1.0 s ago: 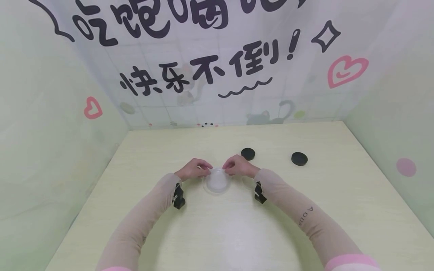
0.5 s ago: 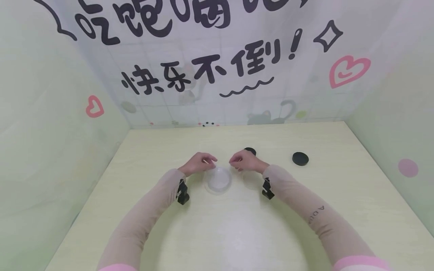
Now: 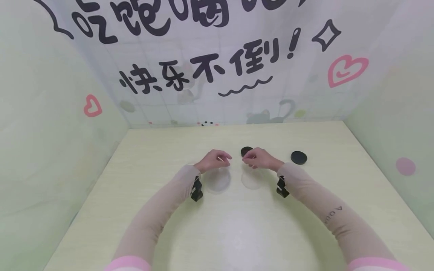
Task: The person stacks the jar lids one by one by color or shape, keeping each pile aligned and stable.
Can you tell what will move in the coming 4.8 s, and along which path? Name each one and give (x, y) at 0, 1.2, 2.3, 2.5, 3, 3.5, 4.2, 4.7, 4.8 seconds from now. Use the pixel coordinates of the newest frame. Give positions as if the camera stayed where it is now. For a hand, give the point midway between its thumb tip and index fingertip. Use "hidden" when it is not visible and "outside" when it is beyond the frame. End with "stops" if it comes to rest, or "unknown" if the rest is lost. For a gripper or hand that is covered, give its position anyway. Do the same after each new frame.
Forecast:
large translucent lid: (252, 178) (252, 178) (251, 179) (250, 177) (241, 170) (229, 171) (218, 176) stops
left hand: (232, 162) (249, 171) (246, 173) (244, 170) (235, 163) (224, 163) (213, 168) stops
right hand: (245, 161) (260, 171) (259, 172) (257, 169) (249, 162) (237, 163) (226, 166) (224, 170) (224, 170)

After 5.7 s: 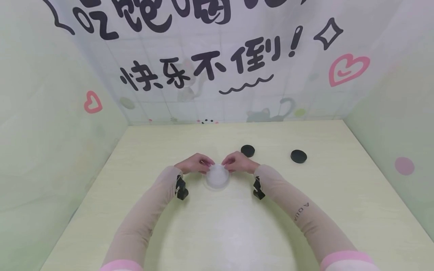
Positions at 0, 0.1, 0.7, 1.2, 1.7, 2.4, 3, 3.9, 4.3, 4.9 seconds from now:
small translucent lid: (190, 166) (190, 166) (190, 166) (190, 166) (190, 166) (190, 166) (191, 165) (191, 165) (193, 161) (202, 160)
left hand: (212, 168) (212, 167) (213, 166) (204, 159) (191, 154) (185, 159) (185, 161) (186, 161) (188, 157) (198, 154)
right hand: (224, 167) (224, 167) (224, 167) (222, 162) (211, 156) (198, 156) (197, 160) (195, 161) (198, 156) (208, 153)

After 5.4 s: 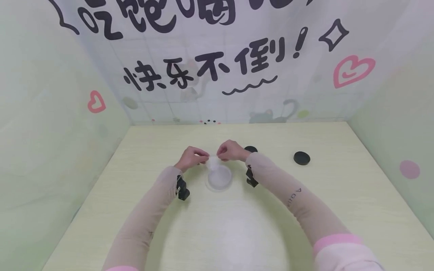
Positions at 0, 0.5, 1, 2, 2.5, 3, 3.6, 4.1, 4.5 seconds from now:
small translucent lid: (213, 163) (219, 169) (220, 172) stops
left hand: (209, 157) (215, 162) (216, 166) (216, 167) (216, 167) (216, 164) (223, 159) (233, 156) (246, 157)
right hand: (219, 157) (225, 163) (226, 167) (226, 169) (226, 168) (226, 166) (233, 163) (251, 159) (269, 154)

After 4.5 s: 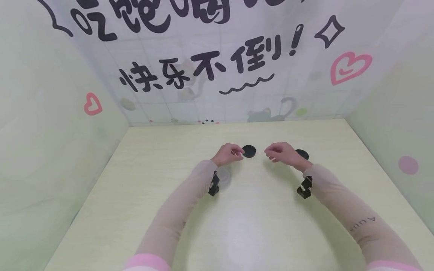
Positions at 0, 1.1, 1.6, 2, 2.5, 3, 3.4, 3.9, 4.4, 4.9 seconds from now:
black round lid: (302, 154) (302, 154) (302, 154) (301, 155) (301, 155) (300, 157) (296, 159) (290, 161) (287, 163) (287, 163)
left hand: (244, 156) (273, 160) (284, 161) (294, 158) (299, 159) (298, 158) (292, 160) (286, 163) stops
right hand: (267, 153) (303, 145) (309, 147) (308, 151) (306, 153) (305, 154) (303, 155) (297, 158) (294, 159) (294, 160)

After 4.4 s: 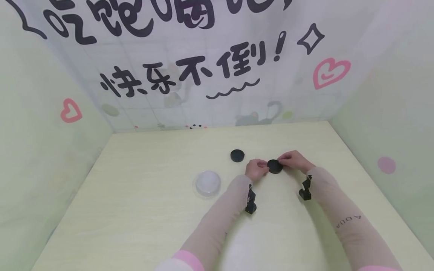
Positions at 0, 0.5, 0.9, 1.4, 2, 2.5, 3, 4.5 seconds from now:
black round lid: (275, 166) (275, 167) (270, 164) (258, 157) (243, 151) (239, 152) stops
left hand: (270, 167) (271, 166) (266, 163) (253, 156) (239, 149) (234, 149) stops
right hand: (281, 162) (281, 162) (277, 159) (264, 152) (250, 146) (246, 147) stops

